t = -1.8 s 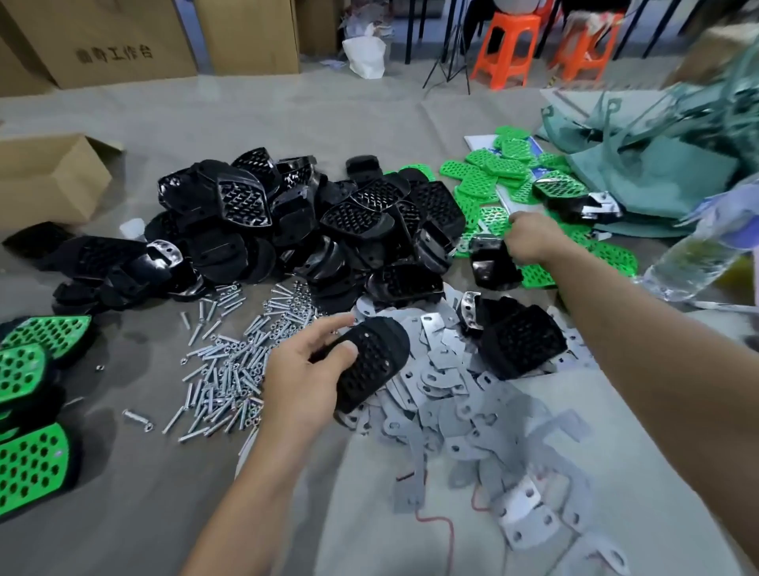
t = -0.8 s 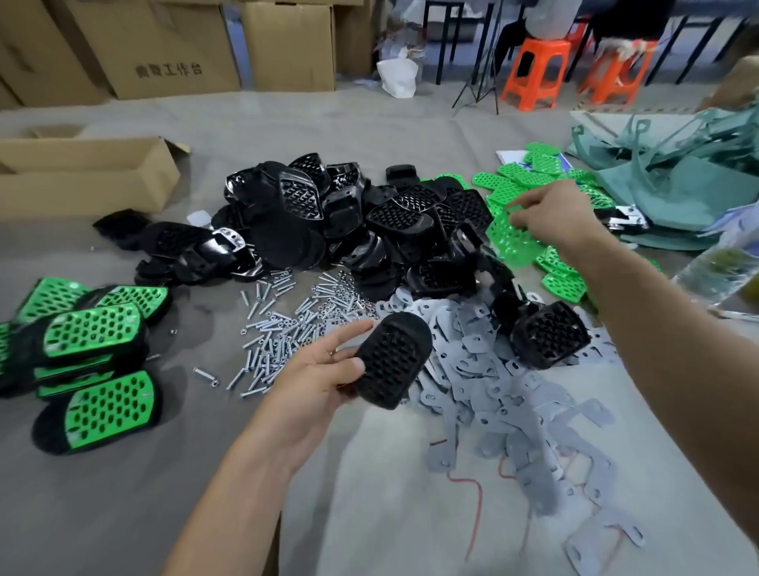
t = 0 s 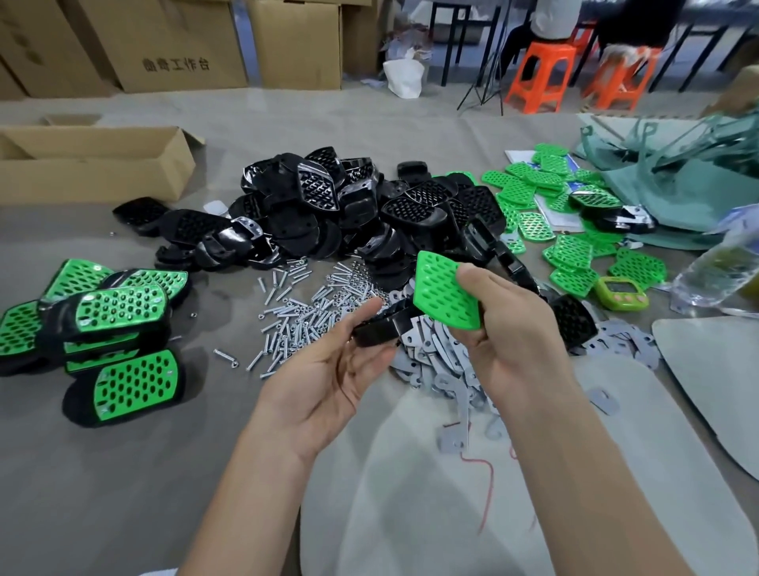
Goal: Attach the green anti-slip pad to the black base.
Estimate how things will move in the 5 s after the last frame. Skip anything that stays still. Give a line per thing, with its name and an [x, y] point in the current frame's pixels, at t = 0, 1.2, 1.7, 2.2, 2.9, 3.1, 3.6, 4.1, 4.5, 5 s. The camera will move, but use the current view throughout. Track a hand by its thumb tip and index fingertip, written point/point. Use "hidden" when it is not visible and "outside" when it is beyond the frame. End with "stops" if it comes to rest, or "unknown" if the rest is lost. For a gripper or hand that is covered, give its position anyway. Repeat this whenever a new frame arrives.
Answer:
black plastic pedal base: [387, 324] [416, 326] [416, 324] [386, 315] [379, 335] [380, 339] [391, 330] [384, 338] [376, 351] [356, 330]
green perforated anti-slip pad: [447, 291] [414, 341] [414, 339] [390, 330] [386, 347] [388, 352] [397, 347] [392, 352] [386, 363] [429, 330]
left hand: [353, 323]/[385, 309] [400, 364]/[379, 298] [371, 336]/[392, 301] [366, 332]/[359, 289] [364, 353]/[353, 290] [364, 356]/[356, 292] [388, 343]/[349, 273] [388, 376]/[389, 324] [376, 382]/[365, 320] [334, 360]/[314, 314]
right hand: [452, 273]/[444, 274] [423, 319]/[411, 307] [425, 315]/[409, 302] [403, 340]/[401, 322] [380, 351]/[384, 326] [389, 354]/[384, 346] [387, 335]/[387, 322] [381, 339]/[381, 321] [377, 359]/[370, 337] [424, 333]/[412, 330]

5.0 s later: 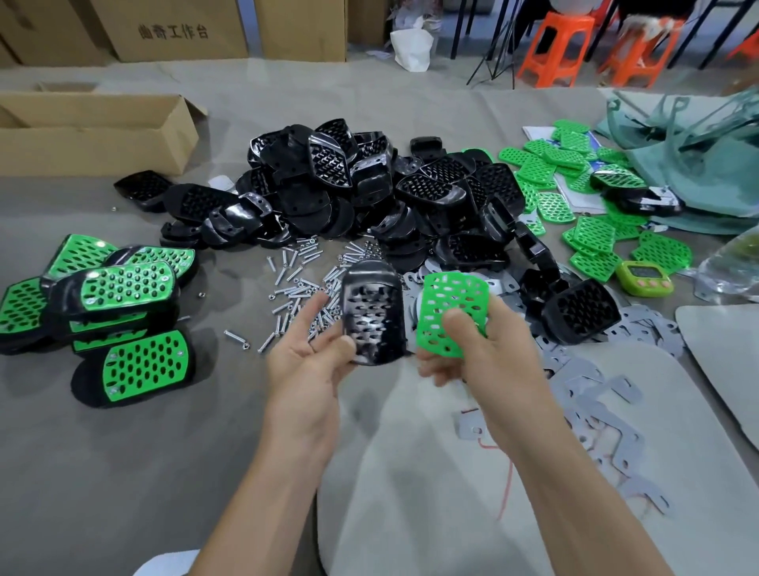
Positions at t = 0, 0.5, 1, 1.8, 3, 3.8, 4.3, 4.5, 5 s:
black plastic pedal base: [372, 312] [399, 318] [417, 316] [405, 330] [391, 358] [390, 361] [385, 360] [383, 365] [381, 378]
green perforated anti-slip pad: [452, 314] [401, 327] [420, 332] [411, 350] [401, 374] [397, 368] [387, 361] [386, 365] [383, 367]
left hand: [350, 343]/[328, 295] [377, 354]/[362, 307] [388, 325]/[389, 299] [406, 325]/[397, 285] [383, 333]/[395, 320] [404, 347]/[402, 321] [395, 343]/[387, 298] [399, 336]/[400, 314] [383, 369]/[391, 324]
right hand: [446, 317]/[434, 313] [399, 324]/[464, 369] [417, 338]/[403, 327] [424, 318]/[410, 292] [401, 343]/[385, 342] [413, 357]/[400, 331] [416, 352]/[398, 322] [412, 355]/[394, 318] [407, 366]/[400, 327]

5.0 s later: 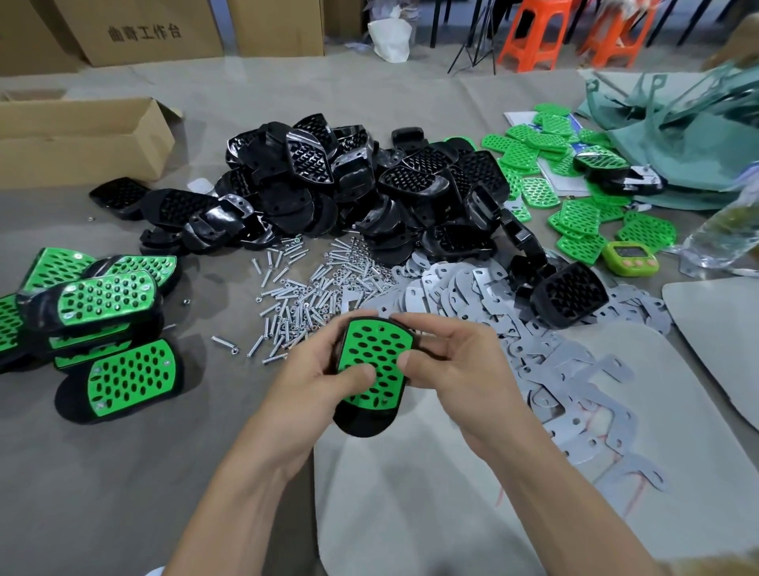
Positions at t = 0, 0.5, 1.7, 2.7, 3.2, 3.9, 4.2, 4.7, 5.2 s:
black plastic pedal base: [372, 374] [369, 385] [360, 405] [339, 374] [344, 371] [354, 384] stops
green perforated anti-slip pad: [374, 363] [376, 380] [368, 406] [344, 383] [347, 381] [357, 396] stops
small silver screw: hidden hidden hidden hidden hidden [386, 345] [370, 339] [356, 361] [360, 369]
left hand: [373, 365]/[379, 320] [381, 378]/[399, 316] [344, 420]/[389, 357] [342, 390]/[286, 318] [344, 384]/[319, 329] [355, 402]/[347, 337] stops
right hand: [398, 360]/[389, 322] [503, 336]/[490, 301] [436, 335]/[421, 313] [350, 292]/[337, 295] [413, 348]/[379, 353] [385, 350]/[381, 341] [369, 346]/[370, 339] [366, 358]/[361, 362] [364, 377]/[360, 359]

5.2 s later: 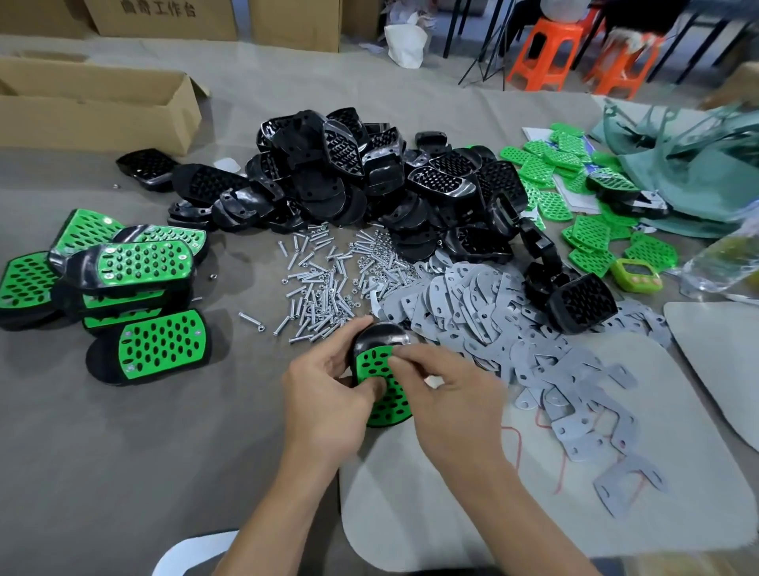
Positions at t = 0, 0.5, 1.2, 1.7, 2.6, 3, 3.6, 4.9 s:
black plastic pedal base: [383, 373] [391, 378] [392, 378] [378, 369] [366, 361] [366, 358] [376, 353] [398, 328]
green perforated anti-slip pad: [384, 385] [392, 391] [395, 391] [380, 381] [369, 370] [369, 369] [376, 365] [403, 331]
small silver screw: [393, 353] [413, 363] [414, 362] [402, 353] [382, 338] hidden hidden hidden
small silver screw: hidden hidden hidden hidden hidden [379, 322] [373, 338] [408, 322]
left hand: [378, 387]/[379, 321] [383, 391]/[391, 329] [390, 392]/[390, 331] [374, 384]/[378, 328] [363, 365]/[326, 306] [358, 363]/[328, 318] [365, 355]/[350, 330] [385, 350]/[391, 353]
right hand: [395, 361]/[395, 344] [408, 375]/[412, 324] [424, 356]/[440, 391] [396, 350]/[423, 388] [382, 287]/[373, 292] [381, 332]/[380, 324] [383, 342]/[385, 348] [408, 329]/[418, 330]

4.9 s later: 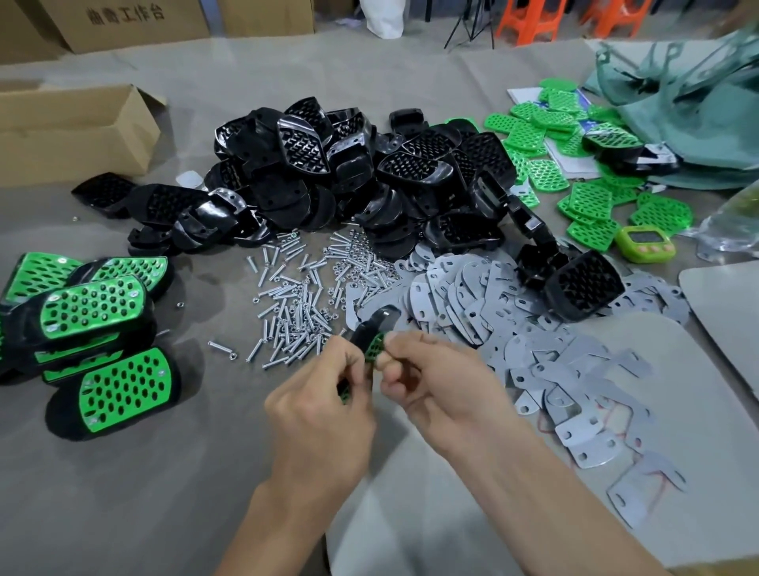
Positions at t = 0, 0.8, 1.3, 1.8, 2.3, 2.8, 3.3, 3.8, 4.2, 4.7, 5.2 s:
black plastic pedal base: [369, 347] [374, 360] [379, 340] [298, 372] [330, 375] [362, 359] [374, 366] [385, 362] [386, 370] [383, 427] [392, 373]
green perforated anti-slip pad: [375, 349] [376, 375] [371, 343] [291, 364] [330, 363] [363, 347] [383, 362] [392, 358] [390, 366] [384, 414] hidden
small silver screw: hidden hidden [406, 359] [299, 405] [325, 401] hidden hidden hidden hidden [360, 454] hidden
small silver screw: [381, 338] hidden hidden [328, 371] [355, 386] [385, 371] hidden hidden hidden [408, 453] [376, 408]
left hand: [361, 370]/[357, 381] [365, 372]/[339, 382] [363, 359]/[327, 316] [281, 352]/[283, 344] [324, 337]/[334, 336] [360, 321]/[365, 331] [385, 343]/[381, 334] [402, 358]/[398, 373] [406, 363]/[406, 371] [390, 377]/[413, 372] [387, 360]/[377, 353]
right hand: [382, 345]/[391, 347] [369, 356]/[374, 327] [388, 319]/[390, 313] [402, 274]/[380, 281] [365, 263]/[360, 275] [410, 331]/[414, 322] [401, 342]/[404, 348] [404, 351]/[415, 353] [397, 336]/[428, 360] [390, 348]/[406, 390] [408, 337]/[406, 384]

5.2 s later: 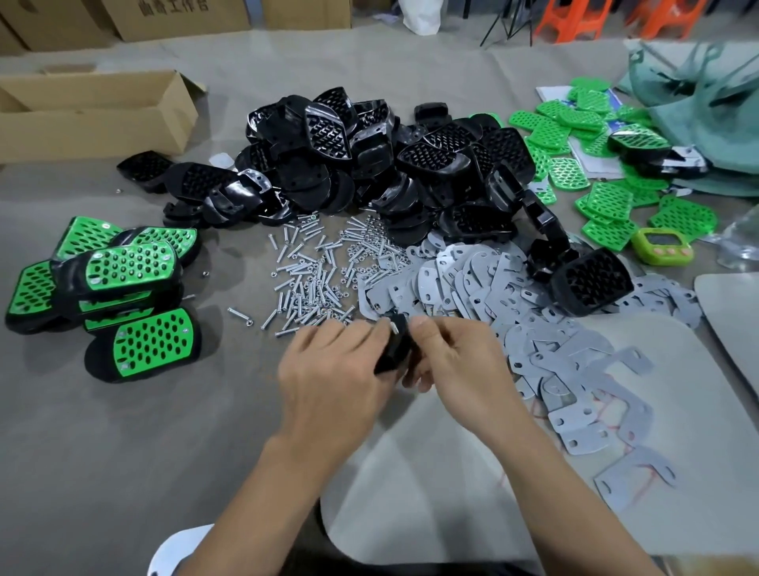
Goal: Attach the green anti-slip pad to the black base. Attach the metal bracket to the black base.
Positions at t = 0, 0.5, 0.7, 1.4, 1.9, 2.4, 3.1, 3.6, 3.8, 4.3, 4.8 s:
black plastic pedal base: [393, 344] [378, 359] [375, 360] [379, 359] [377, 360] [373, 364] [372, 370] [365, 375] stops
small silver screw: [375, 374] [355, 343] [355, 342] hidden hidden [353, 345] [349, 351] stops
flat gray metal bracket: hidden hidden hidden hidden [431, 271] [423, 283] [380, 302] [362, 349] [363, 352] stops
left hand: [389, 334]/[381, 327] [361, 377]/[358, 315] [368, 378]/[367, 333] [368, 369]/[367, 342] [364, 363]/[363, 342] [373, 355]/[364, 330] [362, 302]/[366, 296] [323, 400]/[346, 326] [333, 382]/[347, 327] [343, 373]/[343, 331] [370, 370]/[367, 320]
right hand: [411, 314]/[406, 358] [419, 348]/[414, 340] [416, 361]/[405, 349] [472, 310]/[443, 297] [442, 287]/[418, 277] [426, 275]/[419, 281] [399, 288]/[396, 295] [385, 333]/[382, 344] [385, 342]/[382, 351] [385, 345]/[384, 340] [388, 344]/[385, 341]

